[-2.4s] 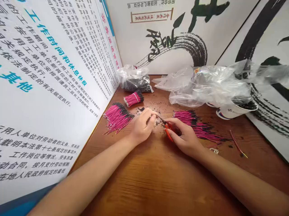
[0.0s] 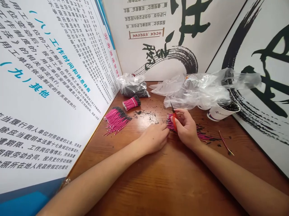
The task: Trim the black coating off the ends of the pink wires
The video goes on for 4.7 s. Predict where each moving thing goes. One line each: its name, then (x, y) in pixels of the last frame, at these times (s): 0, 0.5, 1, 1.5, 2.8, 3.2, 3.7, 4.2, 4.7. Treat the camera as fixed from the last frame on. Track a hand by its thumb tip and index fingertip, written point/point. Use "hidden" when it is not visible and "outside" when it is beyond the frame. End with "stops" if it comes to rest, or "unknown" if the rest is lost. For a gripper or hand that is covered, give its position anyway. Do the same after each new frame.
red-handled scissors: (174, 116) (172, 117) (164, 124) (163, 125) (162, 125) stops
left hand: (166, 136)/(165, 137) (172, 140)/(170, 139) (151, 117)/(153, 120) (151, 117)/(155, 120) (151, 116)/(153, 119) stops
right hand: (172, 117)/(173, 113) (170, 119)/(171, 114) (163, 128)/(161, 122) (164, 128)/(160, 122) stops

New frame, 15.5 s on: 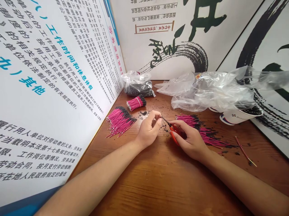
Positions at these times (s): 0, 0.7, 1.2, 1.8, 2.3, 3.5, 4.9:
red-handled scissors: (172, 128) (171, 128) (172, 128) (172, 128) (172, 128) (172, 128) (189, 120)
left hand: (161, 119)/(161, 121) (161, 119)/(161, 120) (161, 119)/(161, 120) (161, 119)/(160, 120) (160, 120)/(160, 120) (159, 118)/(160, 121) (182, 138)/(180, 136)
right hand: (172, 132)/(168, 125) (172, 132)/(168, 125) (172, 132)/(169, 125) (172, 132)/(168, 125) (172, 132)/(168, 125) (172, 132)/(169, 126) (188, 122)/(188, 115)

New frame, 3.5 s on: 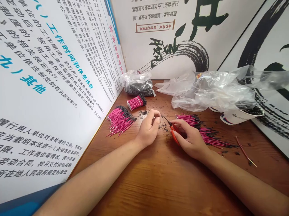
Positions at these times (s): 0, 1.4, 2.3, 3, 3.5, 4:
red-handled scissors: (172, 128) (189, 120) (176, 128) (173, 129) (171, 129) (170, 130)
pink wire with black tip: hidden hidden (166, 127) (160, 121) (158, 120) (157, 119)
left hand: (159, 118)/(160, 120) (182, 138)/(180, 135) (160, 124)/(160, 129) (163, 123)/(163, 125) (159, 121)/(160, 122) (159, 120)/(159, 122)
right hand: (172, 131)/(169, 125) (187, 122)/(188, 114) (175, 131)/(172, 124) (173, 132)/(171, 125) (171, 133)/(168, 127) (171, 134)/(168, 128)

